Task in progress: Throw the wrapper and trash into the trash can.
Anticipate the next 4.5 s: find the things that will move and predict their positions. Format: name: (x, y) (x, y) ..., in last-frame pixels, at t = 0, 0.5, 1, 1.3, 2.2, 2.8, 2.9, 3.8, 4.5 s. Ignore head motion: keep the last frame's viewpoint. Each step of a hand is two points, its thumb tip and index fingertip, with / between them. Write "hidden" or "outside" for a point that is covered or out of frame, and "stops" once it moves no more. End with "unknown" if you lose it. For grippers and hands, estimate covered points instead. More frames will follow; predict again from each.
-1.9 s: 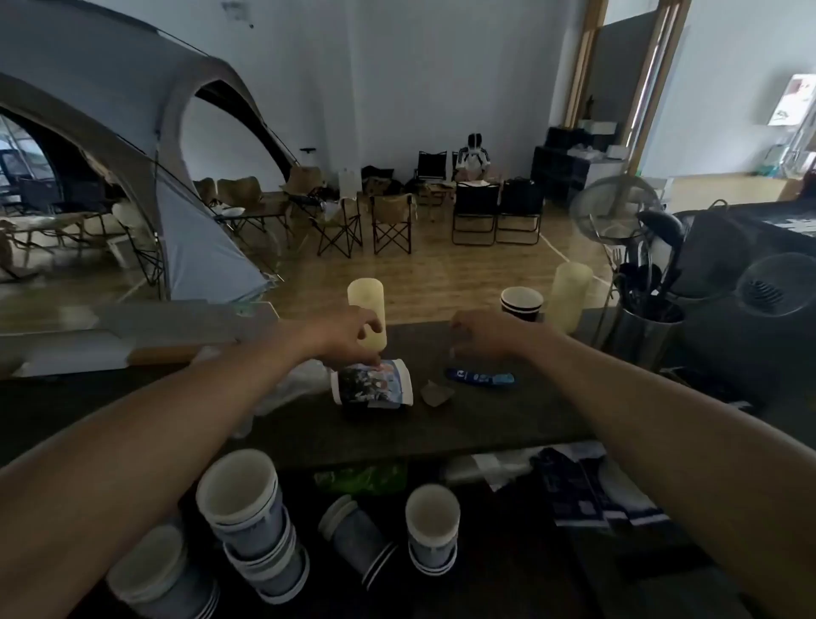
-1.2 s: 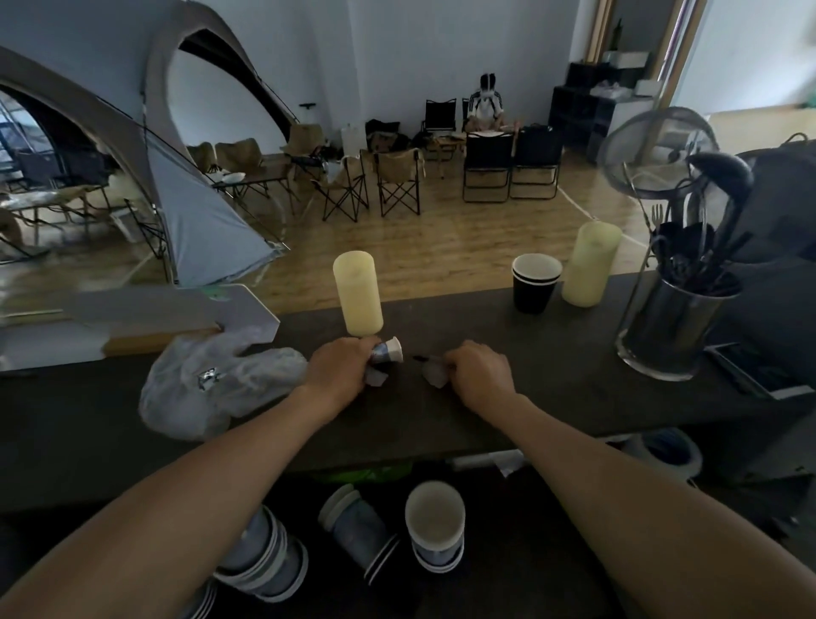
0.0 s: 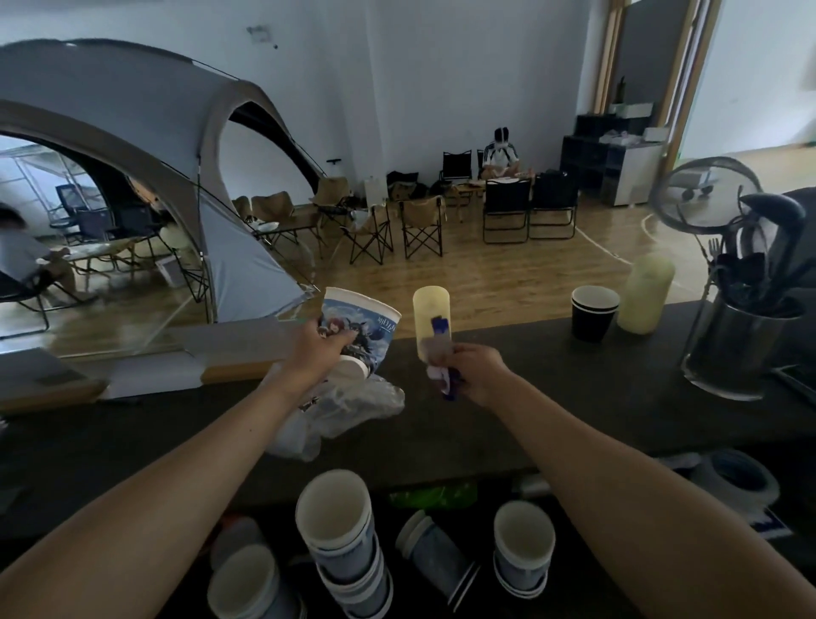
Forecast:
flattened printed paper cup: (356, 332) (692, 439) outside outside outside outside outside hidden hidden
blue wrapper: (444, 357) (721, 425) outside outside outside outside outside hidden hidden
left hand: (354, 329)/(342, 321) (705, 429)/(694, 428) outside outside outside outside outside outside (782, 535)/(755, 503)
right hand: (429, 358)/(438, 353) (699, 448)/(702, 433) outside outside outside outside outside outside outside

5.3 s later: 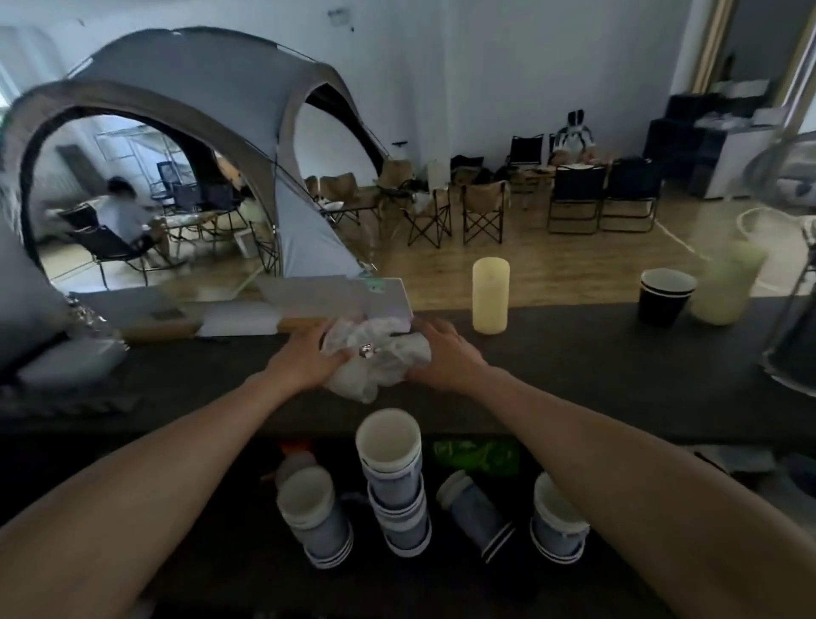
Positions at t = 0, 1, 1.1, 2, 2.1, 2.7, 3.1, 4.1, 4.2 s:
crumpled clear plastic bag: (372, 356) (566, 312) (675, 342) outside outside outside hidden hidden hidden
left hand: (364, 352)/(341, 322) (567, 288)/(559, 278) (670, 317)/(661, 327) outside outside outside outside outside outside
right hand: (402, 374)/(411, 318) (559, 331)/(570, 274) (660, 364)/(677, 305) outside outside outside outside outside outside

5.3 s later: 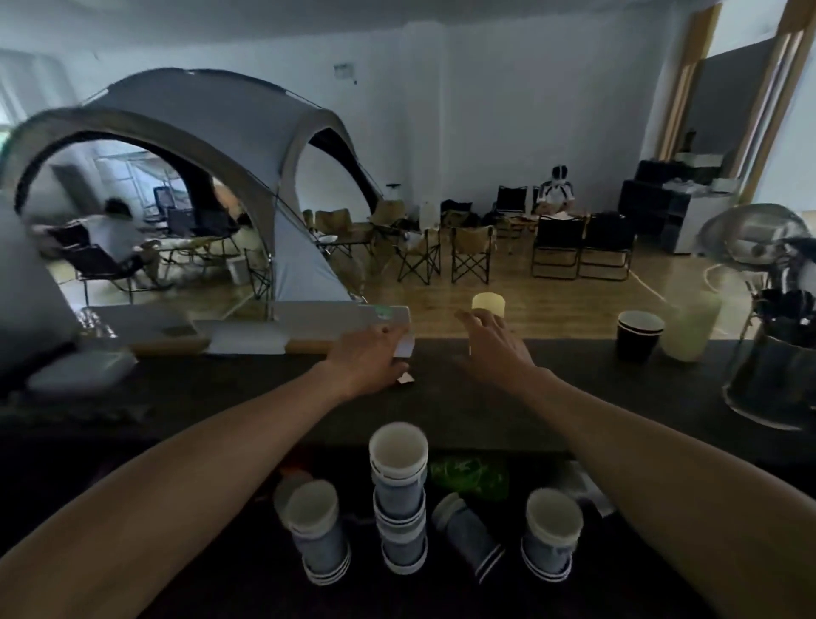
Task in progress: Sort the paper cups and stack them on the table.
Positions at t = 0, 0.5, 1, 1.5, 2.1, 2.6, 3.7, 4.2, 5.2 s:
small white paper scrap: (405, 378) (405, 378) (405, 378) (434, 374) (473, 370) outside outside hidden hidden
short stack of mixed cups: (551, 539) (551, 539) (551, 539) (551, 539) (551, 539) (551, 539) (551, 539) (551, 539) (657, 505)
left hand: (410, 363)/(409, 321) (422, 369)/(410, 355) (549, 573)/(512, 508) (453, 378)/(447, 357) (457, 381)/(459, 356) outside outside (654, 504)/(648, 490) (628, 451)/(640, 481)
right hand: (456, 359)/(462, 310) (460, 368)/(471, 338) (596, 489)/(590, 469) (431, 375)/(420, 348) (482, 377)/(477, 366) outside outside (652, 504)/(647, 491) (690, 436)/(659, 473)

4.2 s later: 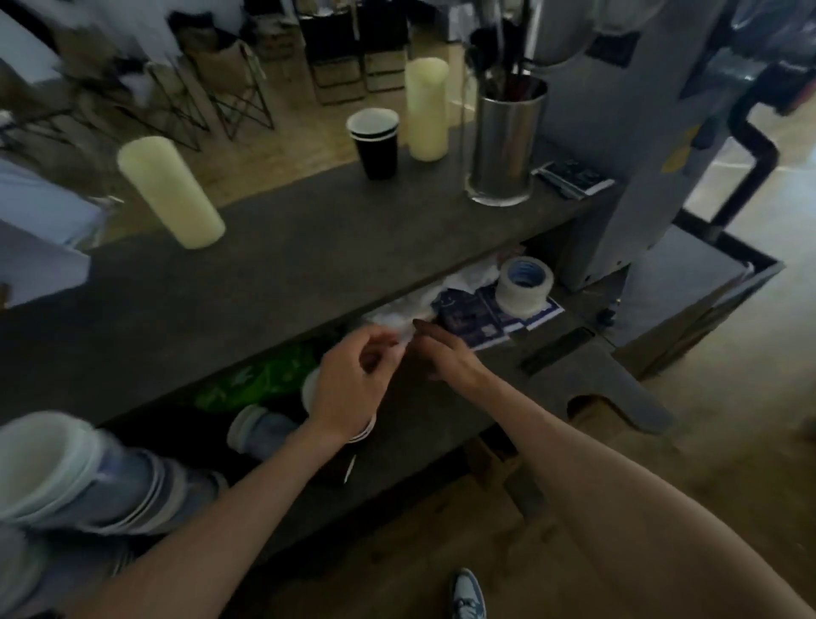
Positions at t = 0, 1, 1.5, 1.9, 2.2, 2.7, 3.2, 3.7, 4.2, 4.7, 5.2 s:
short stack of mixed cups: (339, 408) (399, 348) (243, 158) (265, 198) stops
short stack of mixed cups: (274, 437) (274, 437) (274, 437) (274, 437) (274, 437) (274, 437) (290, 451) (256, 410) (73, 238) (129, 254) (129, 252)
left hand: (401, 346)/(397, 331) (337, 315)/(376, 334) (124, 24)/(208, 104) (189, 117)/(250, 187) (178, 155)/(217, 195) (276, 467)/(282, 491) (292, 453)/(282, 455) (280, 459)/(208, 425) (92, 297)/(25, 226) (138, 307)/(91, 252) outside
right hand: (413, 337)/(412, 321) (405, 262)/(399, 311) (244, 6)/(276, 110) (269, 120)/(268, 168) (306, 146)/(313, 190) (311, 451)/(318, 434) (298, 482)/(299, 441) (267, 499)/(272, 404) (62, 317)/(93, 235) (161, 323)/(174, 263) (213, 520)/(225, 442)

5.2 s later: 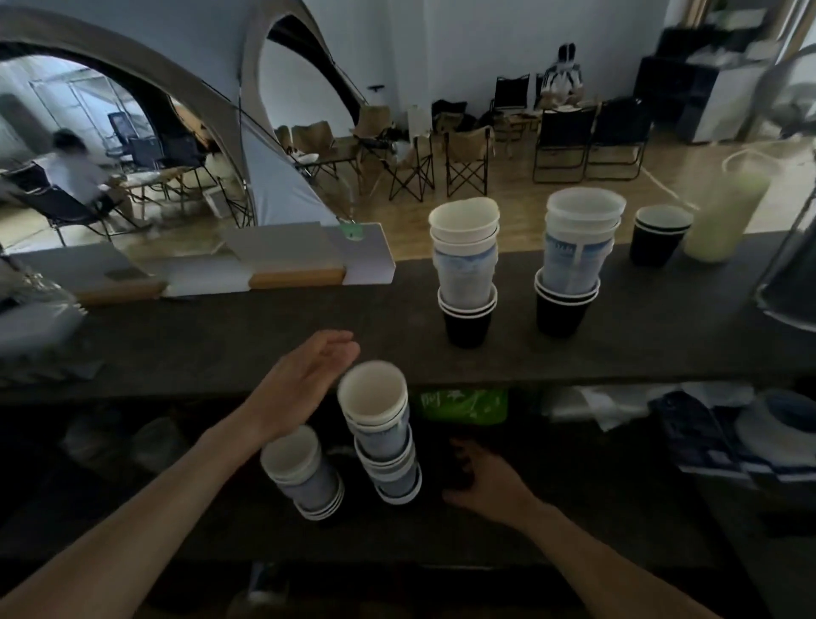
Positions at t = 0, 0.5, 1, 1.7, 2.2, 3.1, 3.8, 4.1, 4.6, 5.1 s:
tall stack of mixed cups: (384, 437) (382, 437) (339, 340) (352, 230) (351, 228) (366, 224) stops
short stack of mixed cups: (306, 476) (306, 476) (306, 476) (306, 476) (306, 476) (308, 474) (240, 295) (283, 284) (286, 290) (286, 289)
left hand: (358, 350)/(357, 337) (379, 429)/(368, 390) (290, 249)/(284, 179) (326, 102)/(306, 75) (321, 141)/(301, 109) (299, 485)/(288, 418) (213, 275)/(189, 197) (265, 271)/(216, 186) (269, 269)/(240, 196) (339, 262)/(336, 234)
right hand: (438, 501)/(451, 442) (385, 506)/(407, 476) (362, 465)/(394, 418) (364, 346)/(392, 325) (381, 357)/(404, 350) (304, 534)/(336, 475) (227, 370)/(249, 331) (272, 349)/(308, 322) (296, 339)/(318, 331) (423, 310)/(431, 307)

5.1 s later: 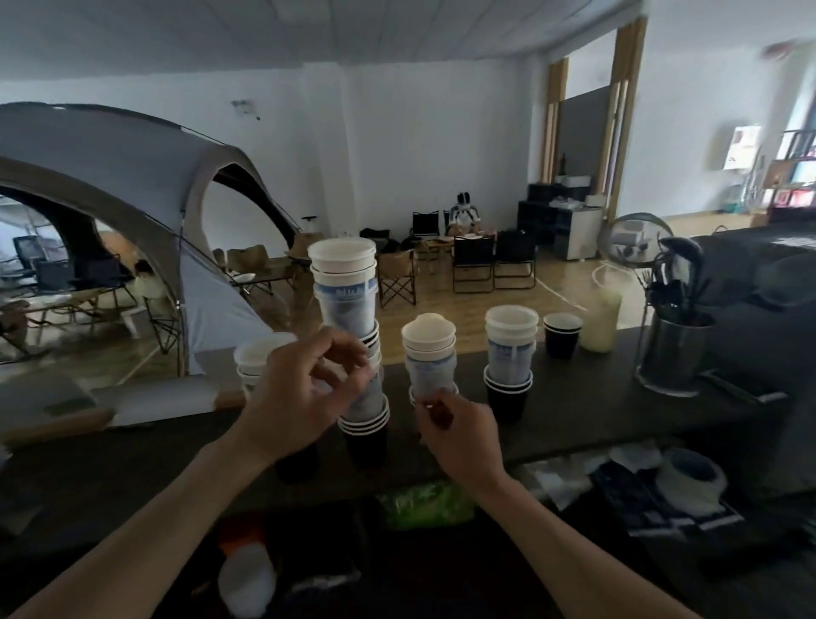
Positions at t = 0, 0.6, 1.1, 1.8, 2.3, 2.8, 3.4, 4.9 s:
short stack of mixed cups: (510, 362) (510, 362) (500, 373) (501, 369) (496, 372) (493, 402) (493, 401) (484, 423)
translucent plastic cup: (511, 324) (511, 324) (530, 307) (616, 344) (667, 311) stops
nested printed paper cups: hidden hidden (528, 342) (532, 330) (521, 337) (525, 317) (521, 334) (543, 359)
translucent plastic cup: hidden hidden hidden hidden hidden (519, 354) (518, 370) (585, 270)
left hand: (372, 371)/(367, 352) (557, 342)/(507, 304) (542, 334)/(511, 315) (549, 327)/(510, 312) (545, 364)/(500, 329) (536, 373)/(503, 345) (528, 353)/(497, 336) (526, 401)/(485, 365)
right hand: (418, 405)/(420, 402) (524, 322)/(530, 280) (522, 304)/(523, 280) (589, 343)/(604, 319) (559, 298)/(567, 278) (512, 321)/(519, 279) (511, 342)/(508, 297) (575, 265)/(594, 224)

